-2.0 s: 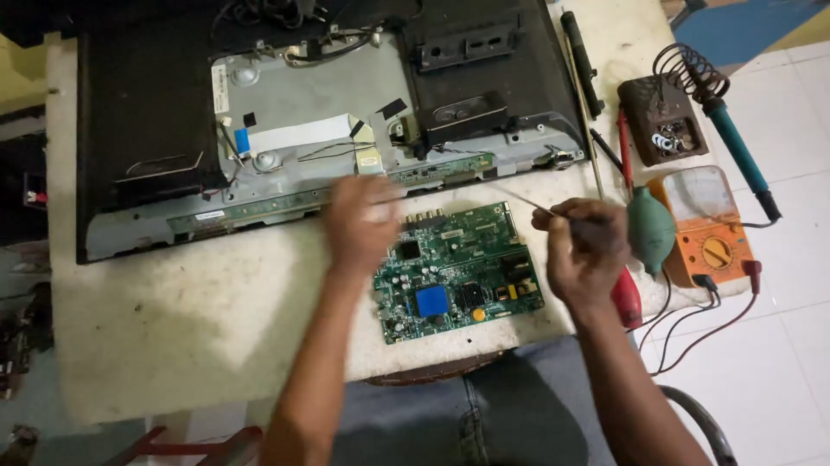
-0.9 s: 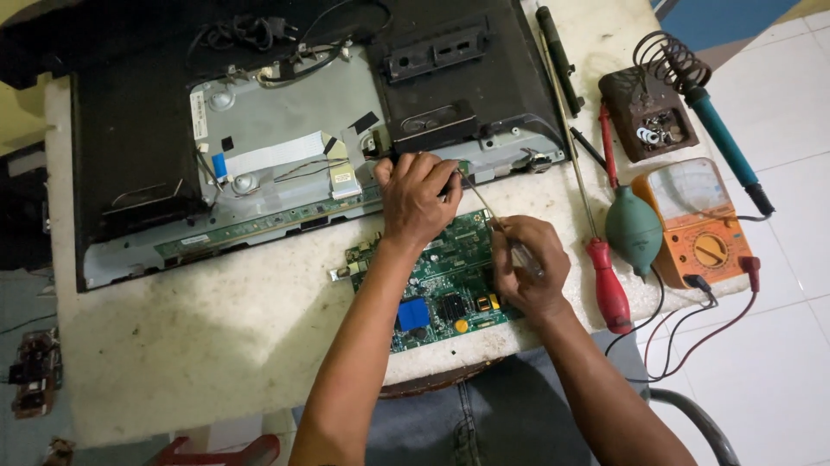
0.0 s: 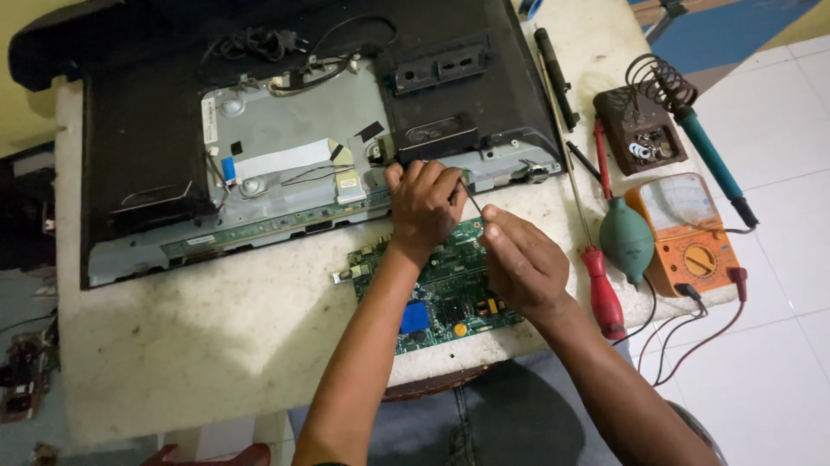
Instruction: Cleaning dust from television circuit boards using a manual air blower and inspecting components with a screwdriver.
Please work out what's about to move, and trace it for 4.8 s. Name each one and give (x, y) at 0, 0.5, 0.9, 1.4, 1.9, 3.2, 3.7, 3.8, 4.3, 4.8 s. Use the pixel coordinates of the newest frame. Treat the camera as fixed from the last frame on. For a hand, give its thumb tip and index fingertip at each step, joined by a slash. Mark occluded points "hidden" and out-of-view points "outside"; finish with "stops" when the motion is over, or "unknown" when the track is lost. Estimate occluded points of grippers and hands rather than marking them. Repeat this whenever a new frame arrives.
small screwdriver with clear blue handle: (480, 214) (473, 224) (480, 223) (538, 223) (527, 231) (502, 220) (496, 215) (496, 213) (495, 208) (484, 223)
right hand: (483, 237)/(478, 229) (475, 247)/(471, 245) (476, 242)/(478, 234) (539, 235)/(583, 230) (524, 239)/(558, 234) (498, 228)/(518, 220) (486, 247)/(480, 241) (489, 247)/(477, 235) (486, 260)/(472, 245) (477, 255)/(477, 255)

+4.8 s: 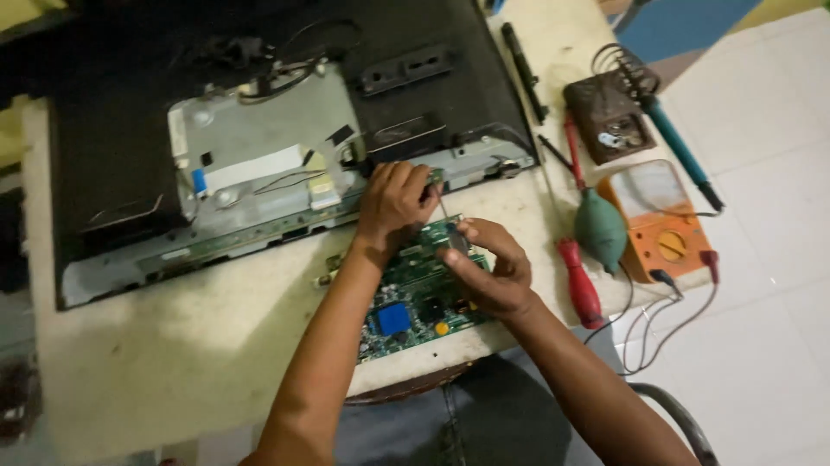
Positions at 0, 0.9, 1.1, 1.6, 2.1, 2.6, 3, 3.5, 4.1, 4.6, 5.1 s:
small screwdriver with clear blue handle: (449, 223) (444, 220) (442, 219) (436, 213) (500, 220) (506, 239) (500, 230) (298, 302) (34, 395) (45, 374) (49, 371)
left hand: (434, 185)/(427, 176) (427, 182)/(426, 180) (425, 181)/(424, 185) (431, 185)/(426, 189) (430, 176)/(424, 183) (390, 99)/(386, 105) (394, 79)/(399, 87) (147, 315)/(153, 303) (31, 415)/(14, 411) (42, 390)/(26, 388) (46, 388)/(32, 385)
right hand: (445, 255)/(442, 256) (442, 251)/(433, 255) (442, 258)/(428, 260) (432, 254)/(412, 254) (503, 260)/(505, 259) (501, 249)/(516, 245) (503, 249)/(516, 243) (436, 238)/(445, 280) (135, 292)/(106, 278) (134, 277)/(123, 273) (133, 272)/(124, 270)

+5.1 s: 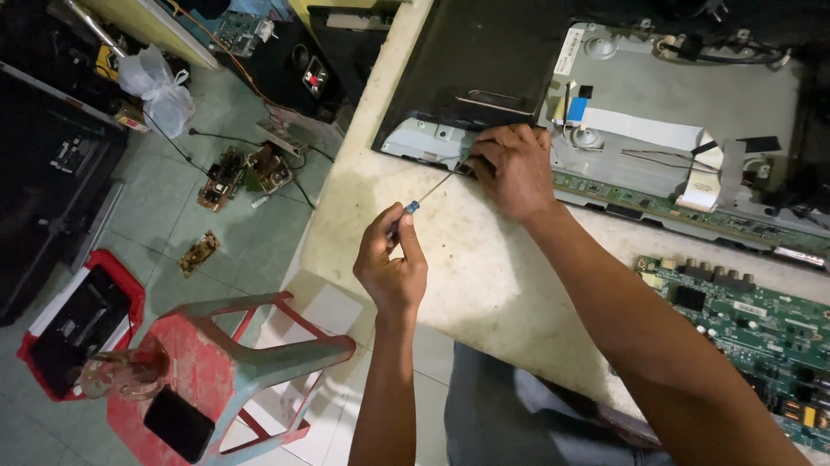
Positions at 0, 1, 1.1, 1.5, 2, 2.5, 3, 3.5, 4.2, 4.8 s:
small screwdriver with clear blue handle: (412, 206) (424, 193) (432, 190) (439, 185) (444, 185) (453, 190) (438, 184) (436, 184) (436, 193) (431, 190)
left hand: (403, 217)/(396, 209) (416, 201)/(412, 190) (428, 196)/(425, 185) (454, 191)/(431, 175) (443, 193)/(427, 202) (451, 213)/(453, 197) (437, 187)/(420, 203) (433, 187)/(414, 209) (441, 201)/(428, 195) (427, 195)/(420, 210)

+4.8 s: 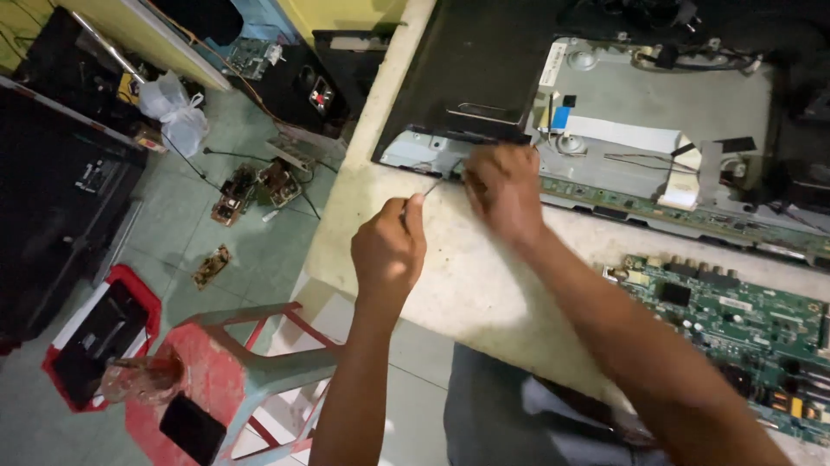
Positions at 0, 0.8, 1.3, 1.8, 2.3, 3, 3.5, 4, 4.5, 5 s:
small screwdriver with clear blue handle: (421, 197) (410, 207) (415, 204) (424, 193) (417, 193) (413, 200) (412, 199) (416, 200) (414, 199) (423, 233)
left hand: (417, 202)/(413, 216) (416, 211)/(406, 208) (424, 210)/(410, 203) (426, 195)/(412, 209) (424, 208)/(409, 186) (409, 212)/(406, 198) (408, 210)/(407, 196) (412, 209)/(411, 196) (407, 211)/(409, 197) (418, 215)/(421, 256)
right hand: (467, 179)/(466, 169) (448, 177)/(443, 169) (451, 174)/(445, 168) (452, 169)/(447, 164) (448, 170)/(441, 167) (448, 169)/(445, 167) (451, 168)/(448, 166) (449, 168)/(449, 166) (451, 169)/(449, 165) (448, 170)/(447, 171)

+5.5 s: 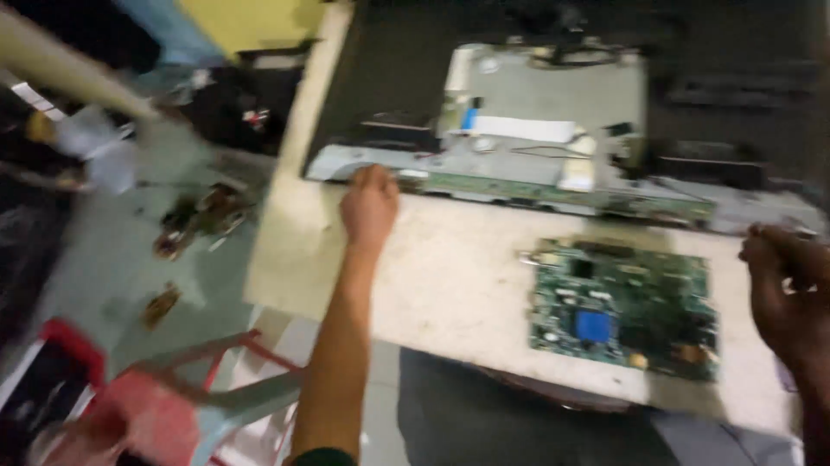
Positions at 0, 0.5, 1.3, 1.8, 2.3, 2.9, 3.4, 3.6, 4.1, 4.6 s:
long red-handled screwdriver: hidden outside outside (257, 348) (226, 372) (219, 360) (185, 332) (205, 344) (187, 330) (210, 347)
left hand: (389, 184)/(385, 181) (380, 170)/(371, 180) (405, 180)/(400, 181) (230, 425)/(215, 384) (195, 452)/(173, 418) (186, 442)/(157, 399) (138, 417)/(82, 374) (105, 403)/(127, 379) (109, 409)/(79, 377) (123, 410)/(141, 405)
right hand: (753, 241)/(748, 235) (777, 281)/(785, 266) outside (358, 190)/(355, 184) (360, 196)/(363, 182) (367, 189)/(366, 180) (355, 184)/(353, 188) (355, 181)/(354, 193) (357, 178)/(356, 184) (358, 184)/(355, 186)

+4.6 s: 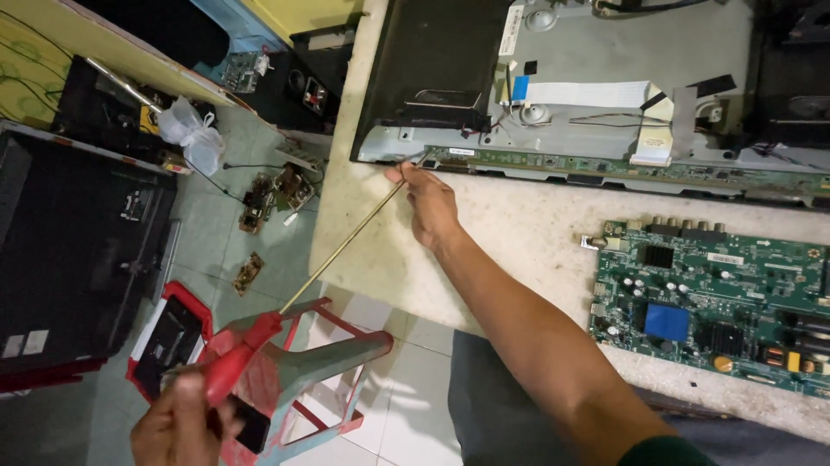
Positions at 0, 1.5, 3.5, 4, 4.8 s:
long red-handled screwdriver: (270, 324) hidden outside hidden hidden
left hand: (203, 375)/(219, 370) (428, 154)/(416, 160) (427, 152)/(420, 152) (425, 150)/(426, 142) (427, 151)/(431, 142)
right hand: (403, 164)/(401, 166) outside outside unknown

